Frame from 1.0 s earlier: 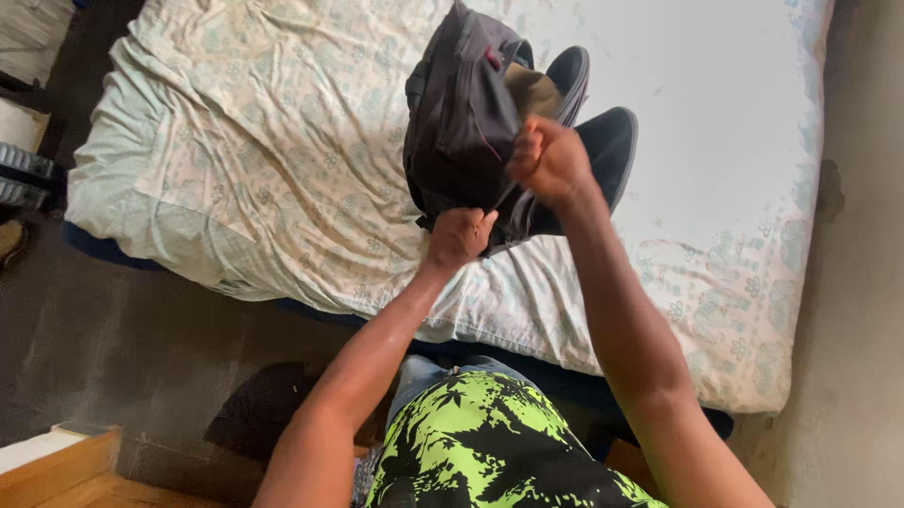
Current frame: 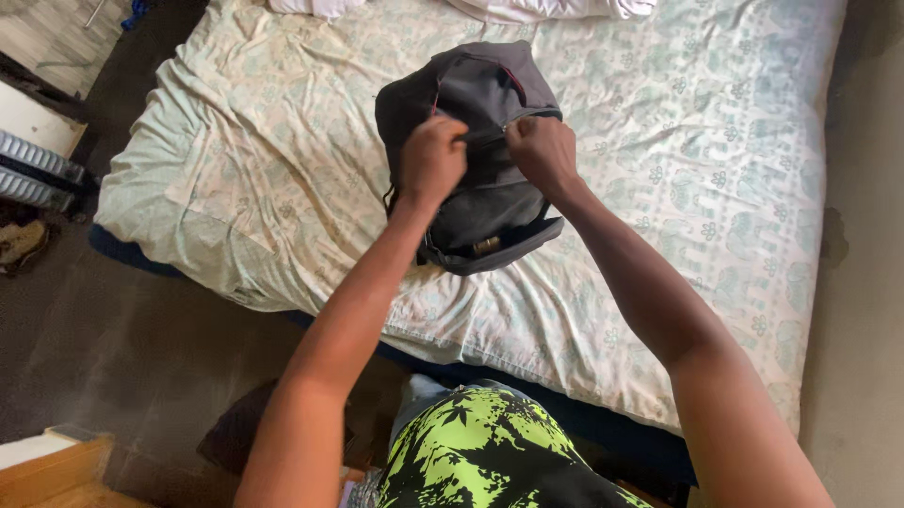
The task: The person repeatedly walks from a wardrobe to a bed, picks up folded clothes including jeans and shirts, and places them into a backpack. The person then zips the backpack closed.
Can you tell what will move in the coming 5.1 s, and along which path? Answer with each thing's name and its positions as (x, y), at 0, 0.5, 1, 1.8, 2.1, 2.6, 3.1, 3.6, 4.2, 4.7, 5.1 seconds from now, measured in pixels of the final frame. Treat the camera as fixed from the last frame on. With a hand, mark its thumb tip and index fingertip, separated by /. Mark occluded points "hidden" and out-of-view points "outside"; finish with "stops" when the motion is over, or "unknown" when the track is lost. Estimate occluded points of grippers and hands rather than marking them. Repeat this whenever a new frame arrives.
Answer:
dark gray backpack: (470, 158) (481, 148) (487, 140) (490, 142) (482, 157) (471, 224) (312, 272) (43, 385) outside outside outside
left hand: (457, 144)/(460, 132) (491, 119)/(490, 118) (492, 119)/(489, 116) (457, 64)/(443, 25) (463, 102)/(454, 74) (432, 209)/(423, 193) (248, 224)/(242, 223) outside outside outside outside
right hand: (513, 122)/(524, 144) (558, 89)/(566, 96) (569, 132)/(572, 145) (582, 209)/(581, 205) (556, 186)/(551, 178) (468, 163)/(455, 157) (224, 191)/(217, 194) outside outside outside outside

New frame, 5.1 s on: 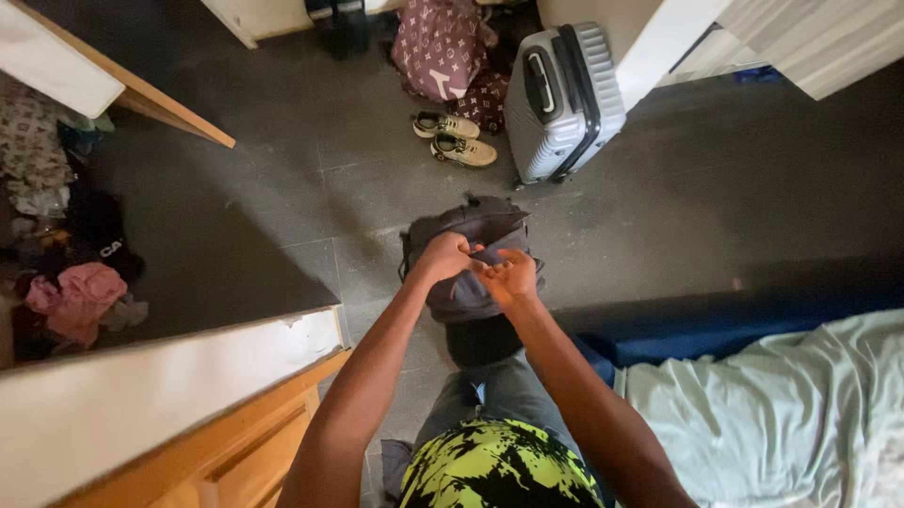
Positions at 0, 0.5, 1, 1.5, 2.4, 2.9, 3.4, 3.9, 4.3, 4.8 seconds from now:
dark gray backpack: (469, 275) (471, 222) (468, 211) (468, 211) hidden hidden hidden hidden hidden hidden
left hand: (482, 268)/(460, 259) (476, 207)/(473, 197) (450, 174)/(449, 175) (479, 164)/(484, 166) (878, 314)/(846, 309) outside outside outside outside outside
right hand: (505, 253)/(501, 257) (489, 206)/(481, 207) (501, 163)/(486, 162) (541, 194)/(534, 195) (882, 411)/(849, 388) outside outside outside outside outside

